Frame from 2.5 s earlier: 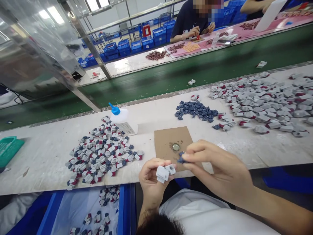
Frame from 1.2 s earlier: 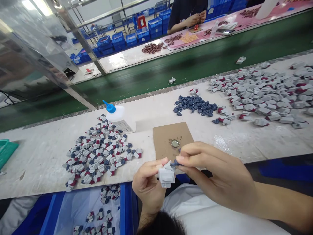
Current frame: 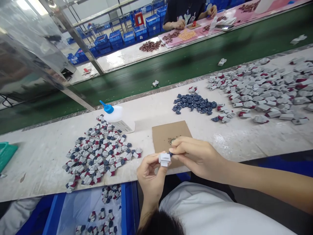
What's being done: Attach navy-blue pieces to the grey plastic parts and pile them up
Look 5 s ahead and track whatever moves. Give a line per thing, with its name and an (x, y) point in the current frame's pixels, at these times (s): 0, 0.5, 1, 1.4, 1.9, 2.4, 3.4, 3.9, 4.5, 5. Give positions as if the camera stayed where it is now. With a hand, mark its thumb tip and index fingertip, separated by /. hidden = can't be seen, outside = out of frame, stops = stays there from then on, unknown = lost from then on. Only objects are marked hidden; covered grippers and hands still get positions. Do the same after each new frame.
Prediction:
grey plastic part: (165, 159) (167, 163) (151, 122) stops
navy-blue piece: (171, 154) (173, 159) (159, 133) (153, 121) stops
grey plastic part: (156, 84) (156, 84) (156, 84) (156, 84) (156, 84) (113, 77) (143, 120) (139, 123) (155, 139) (153, 148)
navy-blue piece: hidden hidden hidden hidden hidden hidden hidden (176, 110) (177, 139) (170, 145)
left hand: (167, 163)/(163, 158) (169, 166)/(166, 162) (156, 123)/(153, 117) (145, 120)/(143, 115) (145, 119)/(145, 116) (141, 117)/(140, 113) (148, 118)/(148, 116) (146, 118)/(146, 115) (157, 139)/(156, 136) (155, 150)/(153, 146)
right hand: (177, 155)/(173, 159) (180, 158)/(177, 165) (158, 122)/(155, 124) (143, 93)/(144, 93) (137, 91)/(136, 87) (129, 96)/(127, 94) (177, 110)/(173, 108) (176, 113)/(171, 113) (179, 142)/(172, 134) (175, 143)/(167, 142)

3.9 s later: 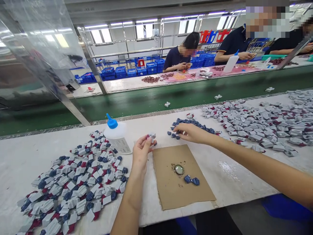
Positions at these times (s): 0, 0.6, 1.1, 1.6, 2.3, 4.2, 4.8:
grey plastic part: (152, 138) (164, 162) (160, 174) (167, 180) (166, 180) hidden (162, 174)
navy-blue piece: (179, 133) (186, 164) (177, 172) (179, 173) (172, 175) hidden hidden
left hand: (151, 136)/(150, 134) (163, 162)/(160, 159) (162, 176)/(157, 172) (174, 183)/(166, 181) (170, 183)/(164, 182) unknown
right hand: (180, 135)/(174, 135) (189, 168)/(180, 157) (182, 170)/(173, 167) (180, 177)/(177, 168) (176, 177)/(169, 168) (179, 142)/(175, 134) (184, 149)/(181, 153)

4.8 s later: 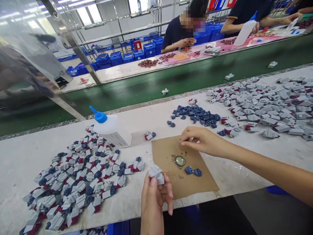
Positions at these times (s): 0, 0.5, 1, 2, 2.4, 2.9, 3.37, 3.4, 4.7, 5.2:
grey plastic part: (156, 174) (156, 177) (163, 184) (141, 164) (143, 159) stops
grey plastic part: (165, 91) (165, 91) (165, 91) (165, 91) (129, 95) (138, 121) (165, 202) (163, 200) (170, 222) (165, 185)
navy-blue piece: hidden hidden hidden hidden hidden hidden (172, 123) (173, 123) (175, 197) (170, 177)
left hand: (157, 175)/(163, 172) (160, 178)/(156, 174) (171, 185)/(162, 180) (146, 167)/(142, 159) (143, 160)/(134, 152) (169, 163)/(170, 159) (159, 186)/(155, 181) (159, 186)/(154, 180) (173, 201)/(167, 189) (165, 182)/(163, 176)
right hand: (184, 141)/(181, 144) (186, 159)/(176, 160) (180, 175)/(173, 169) (145, 129)/(147, 133) (128, 96)/(131, 98) (181, 171)/(163, 161) (171, 124)/(171, 125) (171, 125)/(171, 125) (183, 196)/(177, 199) (169, 175)/(167, 179)

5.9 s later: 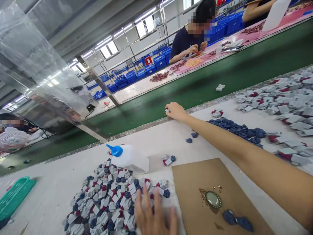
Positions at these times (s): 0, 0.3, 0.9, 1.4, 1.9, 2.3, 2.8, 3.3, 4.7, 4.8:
grey plastic part: (168, 111) (185, 125) (189, 215) (171, 216) (170, 222) (171, 223) (171, 222) (172, 223) outside outside
navy-blue piece: hidden hidden (196, 148) (187, 153) (192, 155) (195, 155) (200, 168) (217, 205) outside outside
left hand: (162, 203)/(155, 186) (153, 199)/(158, 186) (186, 204)/(185, 191) (174, 216)/(169, 204) (174, 224)/(170, 212) (175, 225)/(172, 213) (175, 224)/(172, 213) (177, 224)/(173, 213) outside outside
right hand: (165, 112)/(166, 110) (178, 129)/(174, 123) (196, 176)/(185, 160) (191, 153)/(187, 153) (191, 157)/(191, 154) (195, 155)/(192, 155) (202, 167)/(196, 164) (221, 202)/(211, 196) outside outside

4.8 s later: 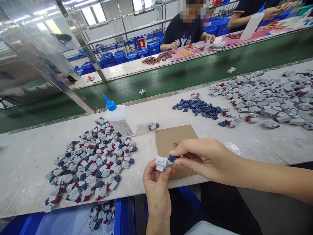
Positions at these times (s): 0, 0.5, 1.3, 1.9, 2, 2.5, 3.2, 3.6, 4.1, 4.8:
grey plastic part: (162, 163) (156, 159) hidden hidden hidden hidden hidden hidden hidden hidden
navy-blue piece: (173, 158) (161, 153) hidden hidden hidden hidden hidden hidden hidden hidden
grey plastic part: (142, 91) (142, 91) (145, 106) (207, 129) (202, 139) (176, 167) (179, 186) (184, 189) (181, 174) hidden
navy-blue piece: hidden hidden hidden (198, 107) (197, 110) (185, 137) (185, 158) (183, 165) (177, 163) hidden
left hand: (169, 165)/(163, 161) (160, 160)/(158, 159) (139, 148)/(136, 141) (186, 149)/(181, 148) (181, 153)/(174, 152) (170, 166)/(167, 163) (182, 172)/(176, 168) (184, 173)/(177, 171) (179, 169)/(173, 168) (150, 152)/(149, 146)
right hand: (179, 160)/(174, 160) (162, 154)/(163, 155) (149, 116)/(141, 110) (196, 114)/(194, 111) (196, 111)/(197, 112) (187, 137)/(181, 137) (187, 159)/(182, 153) (188, 167)/(181, 162) (180, 164)/(175, 167) (206, 109)/(206, 109)

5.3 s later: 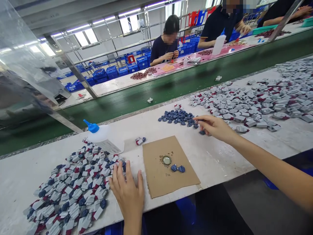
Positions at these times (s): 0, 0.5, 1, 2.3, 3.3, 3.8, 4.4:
grey plastic part: (150, 100) (150, 100) (144, 95) (139, 194) (135, 166) hidden hidden
navy-blue piece: (196, 121) (225, 123) (223, 125) (155, 176) (142, 165) hidden hidden
grey plastic part: (219, 78) (219, 78) (219, 78) (219, 78) (219, 78) (176, 91) (162, 138)
left hand: (138, 171)/(128, 160) (149, 120)/(145, 112) (147, 97)/(143, 96) (152, 189)/(147, 183) (144, 172)/(139, 165) unknown
right hand: (197, 122)/(192, 120) (225, 125)/(226, 122) (222, 127)/(221, 123) (157, 178)/(153, 173) (157, 145)/(155, 144) (175, 93)/(176, 91) (169, 140)/(162, 130)

